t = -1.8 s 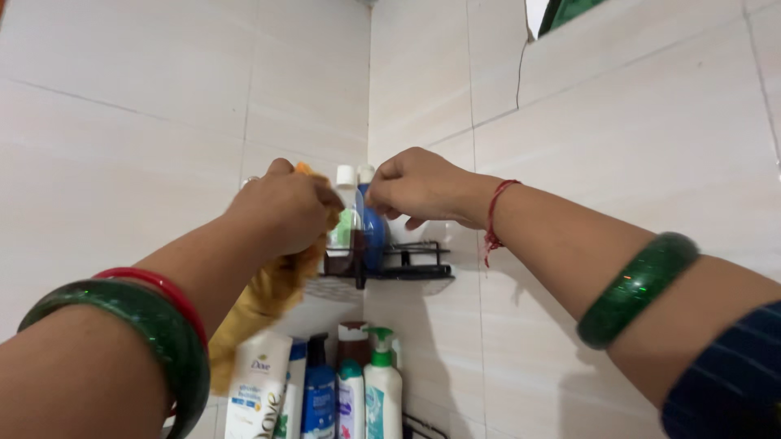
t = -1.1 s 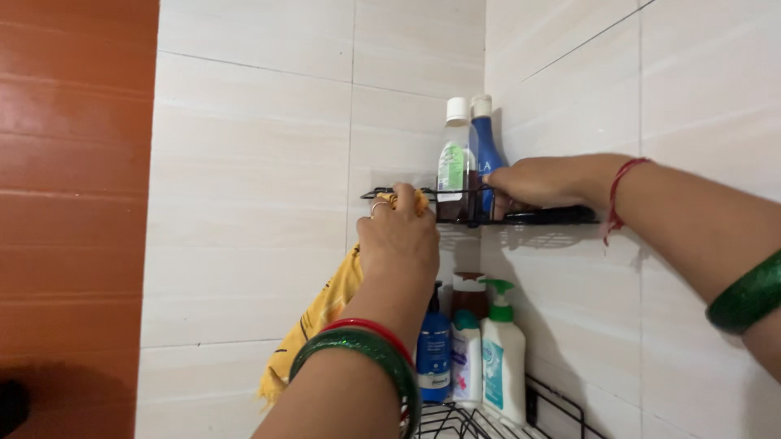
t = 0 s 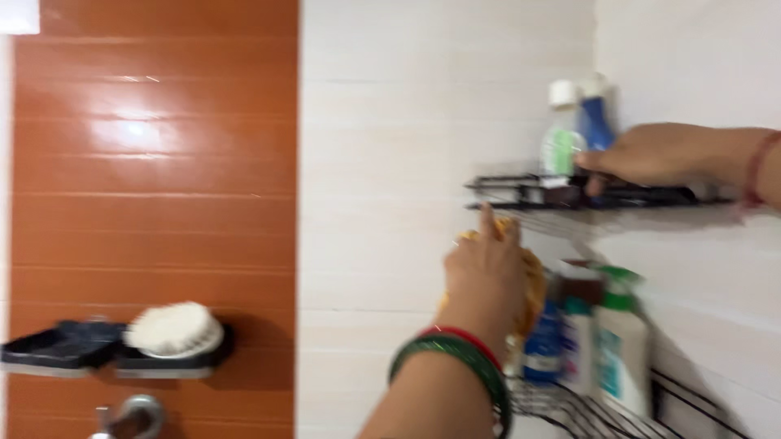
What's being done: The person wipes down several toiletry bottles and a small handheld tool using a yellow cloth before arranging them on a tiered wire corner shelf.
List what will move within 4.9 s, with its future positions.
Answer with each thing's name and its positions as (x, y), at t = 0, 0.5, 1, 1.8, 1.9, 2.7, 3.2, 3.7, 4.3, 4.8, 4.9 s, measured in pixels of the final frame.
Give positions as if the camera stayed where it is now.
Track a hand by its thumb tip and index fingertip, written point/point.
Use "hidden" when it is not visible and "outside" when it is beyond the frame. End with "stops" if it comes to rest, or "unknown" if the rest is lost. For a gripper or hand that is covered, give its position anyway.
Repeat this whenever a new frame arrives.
yellow cloth: (527, 290) (505, 281) (410, 317) (83, 407) (61, 416) (66, 405) (265, 330) (460, 293) (524, 301) (567, 304) (568, 303)
white scrub brush: (174, 332) (174, 332) (174, 332) (174, 332) (172, 337) (154, 292) (316, 205) (562, 93) (643, 126) (645, 139) (647, 145)
left hand: (506, 274)/(510, 219) (489, 266)/(489, 220) (431, 271)/(422, 246) (130, 334)/(119, 328) (109, 344)/(103, 340) (119, 332)/(137, 320) (306, 246)/(312, 232) (485, 223)/(491, 205) (541, 242)/(540, 191) (596, 220)/(587, 181) (598, 226)/(589, 177)
right hand: (580, 160)/(601, 196) (565, 177)/(603, 187) (442, 199)/(452, 193) (195, 323)/(223, 288) (179, 340)/(219, 297) (157, 300)/(195, 259) (317, 222)/(362, 198) (574, 104)/(621, 59) (655, 128)/(696, 88) (643, 145)/(698, 105) (642, 153)/(696, 116)

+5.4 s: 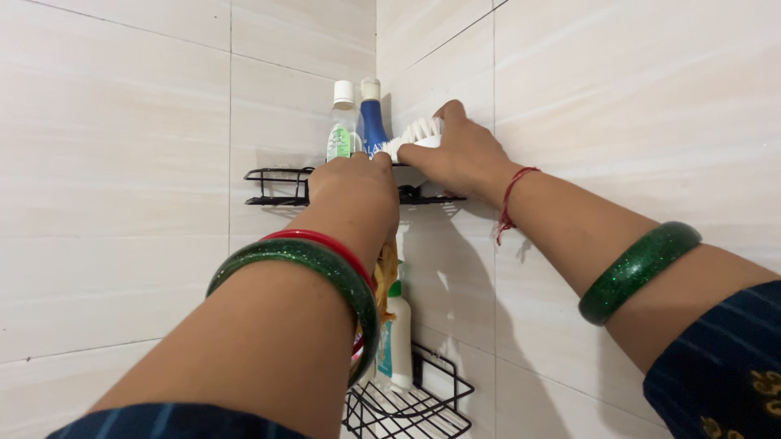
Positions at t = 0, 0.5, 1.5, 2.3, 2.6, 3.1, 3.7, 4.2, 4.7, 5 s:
yellow cloth: (386, 274) (380, 277) (367, 298) outside outside outside (416, 314) (429, 302) (459, 288) (447, 291)
white scrub brush: (412, 144) (400, 156) (405, 154) hidden hidden (416, 175) stops
left hand: (378, 225)/(374, 170) (377, 233)/(370, 173) (398, 231)/(364, 174) (334, 380)/(322, 339) (360, 423)/(361, 357) (335, 368)/(346, 329) (355, 267)/(360, 194) (351, 255)/(356, 203) (359, 171)/(351, 143) (365, 224)/(376, 158)
right hand: (403, 154)/(443, 119) (413, 155)/(433, 130) (414, 164)/(442, 176) (401, 392)/(422, 326) (397, 438)/(369, 377) (467, 381)/(444, 368) (417, 214)/(422, 166) (427, 218)/(408, 170) (450, 215)/(445, 173) (426, 212)/(437, 145)

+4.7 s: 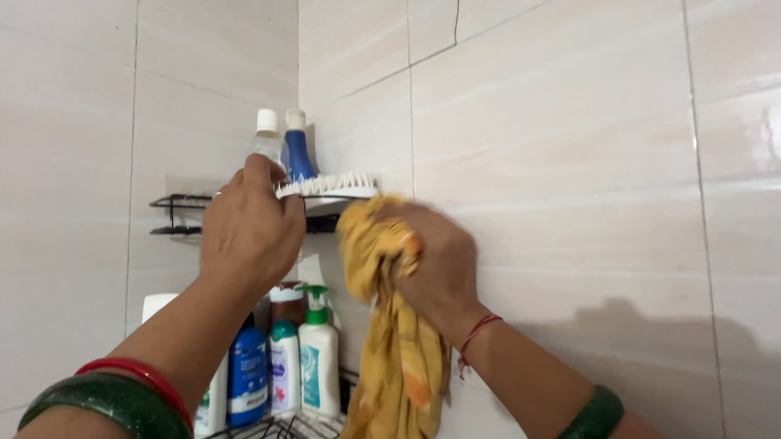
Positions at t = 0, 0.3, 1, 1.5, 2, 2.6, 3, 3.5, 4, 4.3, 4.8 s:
yellow cloth: (390, 317) (379, 320) (384, 362) (260, 306) (153, 268) (242, 298) (186, 296) (199, 293) (218, 285) (232, 292) (162, 291)
left hand: (294, 205)/(285, 176) (297, 256)/(310, 190) (283, 253)/(300, 191) (263, 202)/(240, 184) (234, 224)/(236, 173) (213, 181)/(190, 159) (182, 198)/(141, 185) (169, 180)/(160, 173) (164, 203)/(115, 200) (180, 199)/(131, 192) (135, 199)/(100, 191)
right hand: (381, 248)/(377, 210) (359, 244)/(369, 182) (369, 310)/(354, 287) (267, 218)/(267, 209) (285, 236)/(279, 221) (284, 234)/(282, 221) (273, 240)/(283, 225) (273, 231)/(273, 221) (270, 240)/(276, 226) stops

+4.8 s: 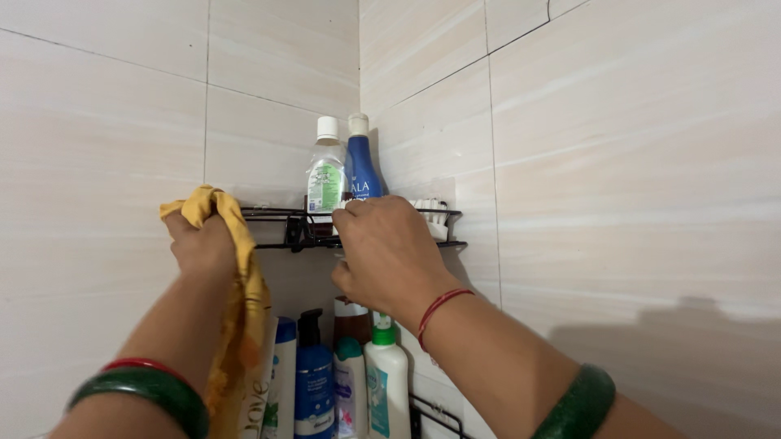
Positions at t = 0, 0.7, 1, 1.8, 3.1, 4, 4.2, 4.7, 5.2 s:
yellow cloth: (242, 305) (283, 352) (295, 342) (421, 362) (508, 417) outside outside outside outside
left hand: (216, 214)/(185, 206) (270, 245)/(298, 248) (283, 171)/(345, 189) (396, 270)/(391, 219) (353, 293)/(380, 227) outside outside/(379, 435) outside/(365, 423) outside/(344, 432)
right hand: (347, 264)/(355, 243) (356, 276)/(359, 243) (341, 219)/(337, 174) (425, 256)/(420, 183) (482, 309)/(443, 298) outside outside outside outside

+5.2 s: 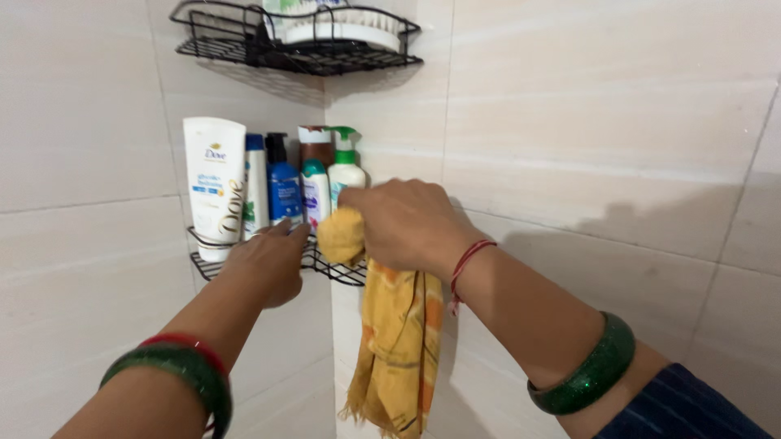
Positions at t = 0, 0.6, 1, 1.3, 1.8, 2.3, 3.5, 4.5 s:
yellow cloth: (390, 317) (325, 316) (333, 309) (359, 344) (169, 329) (256, 325) (218, 323) (191, 323)
left hand: (280, 271)/(299, 224) (200, 300)/(217, 223) (198, 283)/(214, 222) (199, 283)/(216, 231) (118, 226)/(108, 216) (229, 227)/(211, 219) (193, 227)/(186, 222) (124, 233)/(182, 217)
right hand: (380, 230)/(352, 208) (282, 255)/(268, 229) (317, 254)/(298, 227) (316, 262)/(316, 263) (185, 267)/(181, 243) (258, 258)/(247, 239) (264, 262)/(246, 244) (209, 290)/(185, 224)

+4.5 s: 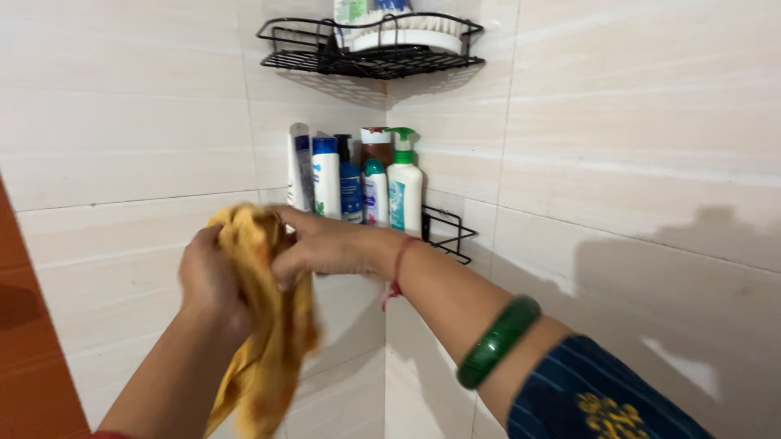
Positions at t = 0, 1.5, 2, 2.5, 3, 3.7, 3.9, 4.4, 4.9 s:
yellow cloth: (266, 311) (401, 218) (238, 239) outside hidden hidden outside outside outside
left hand: (216, 229)/(261, 216) (414, 255)/(383, 224) (160, 144)/(229, 182) outside outside outside outside outside outside
right hand: (284, 283)/(263, 223) (416, 151)/(377, 128) (233, 205)/(248, 136) outside outside outside outside outside outside

